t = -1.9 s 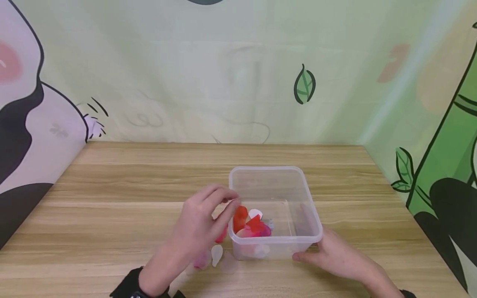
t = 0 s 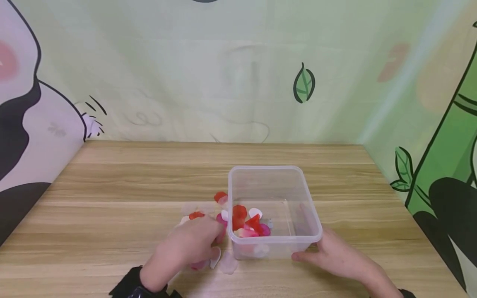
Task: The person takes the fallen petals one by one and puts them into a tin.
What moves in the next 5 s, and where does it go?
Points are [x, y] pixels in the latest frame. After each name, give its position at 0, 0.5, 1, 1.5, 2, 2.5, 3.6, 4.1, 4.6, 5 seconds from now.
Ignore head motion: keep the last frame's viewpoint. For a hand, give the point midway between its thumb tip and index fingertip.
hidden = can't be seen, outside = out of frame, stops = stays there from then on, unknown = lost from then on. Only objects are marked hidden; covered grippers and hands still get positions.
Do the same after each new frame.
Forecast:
white petal: [215, 257] [215, 253] [214, 238] [210, 216] [219, 188] [240, 200] [248, 237] stops
left hand: [215, 242] [214, 239] [212, 227] [208, 208] [211, 187] [229, 196] [207, 206] [198, 226] stops

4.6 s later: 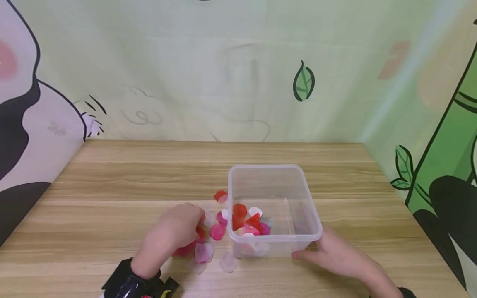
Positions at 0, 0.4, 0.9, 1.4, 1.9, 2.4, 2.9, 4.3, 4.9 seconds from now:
red petal: [201, 234] [201, 235] [200, 233] [199, 233] [202, 217] [223, 190] [246, 209] [241, 216] [241, 216]
left hand: [198, 225] [199, 225] [200, 224] [199, 224] [203, 214] [219, 190] [244, 207] [182, 225] [182, 223]

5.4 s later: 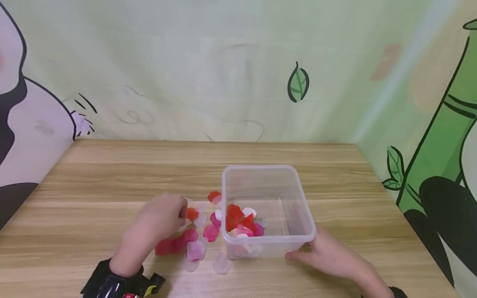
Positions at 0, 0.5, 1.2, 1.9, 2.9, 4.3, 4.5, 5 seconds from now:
pale pink petal: [183, 220] [208, 192] [238, 208] [243, 230] stops
left hand: [186, 216] [207, 191] [234, 202] [212, 188] [194, 210] [190, 199] [189, 197] [198, 187]

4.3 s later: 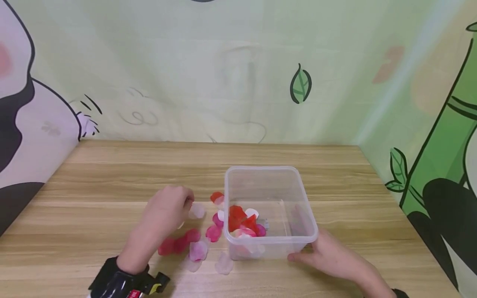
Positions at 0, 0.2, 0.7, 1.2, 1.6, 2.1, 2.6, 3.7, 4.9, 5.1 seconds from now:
red petal: hidden hidden hidden [220, 190] [242, 201] [238, 216] stops
translucent pale pink petal: [196, 209] [196, 209] [196, 209] [196, 209] [196, 209] [196, 209] [196, 209] [195, 213] [219, 181] [229, 186]
left hand: [193, 199] [192, 197] [201, 188] [218, 187] [237, 201] [227, 191] [204, 194] [193, 208] [214, 182] [222, 188]

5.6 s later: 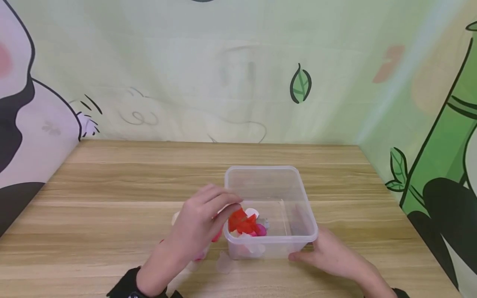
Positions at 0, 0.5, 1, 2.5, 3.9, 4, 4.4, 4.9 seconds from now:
pale lilac petal: [197, 217] [197, 217] [197, 217] [198, 213] [238, 207] [243, 224] [261, 223] [261, 223]
left hand: [238, 201] [217, 184] [202, 191] [196, 204] [231, 200] [231, 200] [220, 191] [209, 189]

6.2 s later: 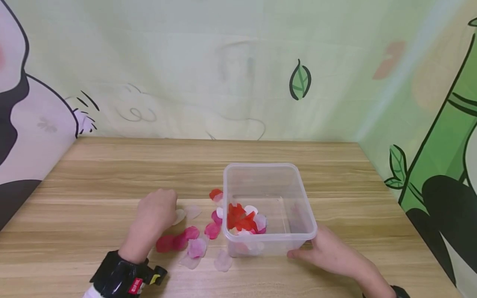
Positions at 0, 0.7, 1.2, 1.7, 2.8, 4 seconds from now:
cream petal: [179, 216] [180, 214] [183, 206] [191, 193] [236, 200] [235, 229]
left hand: [176, 206] [171, 207] [179, 200] [187, 187] [227, 194] [202, 197]

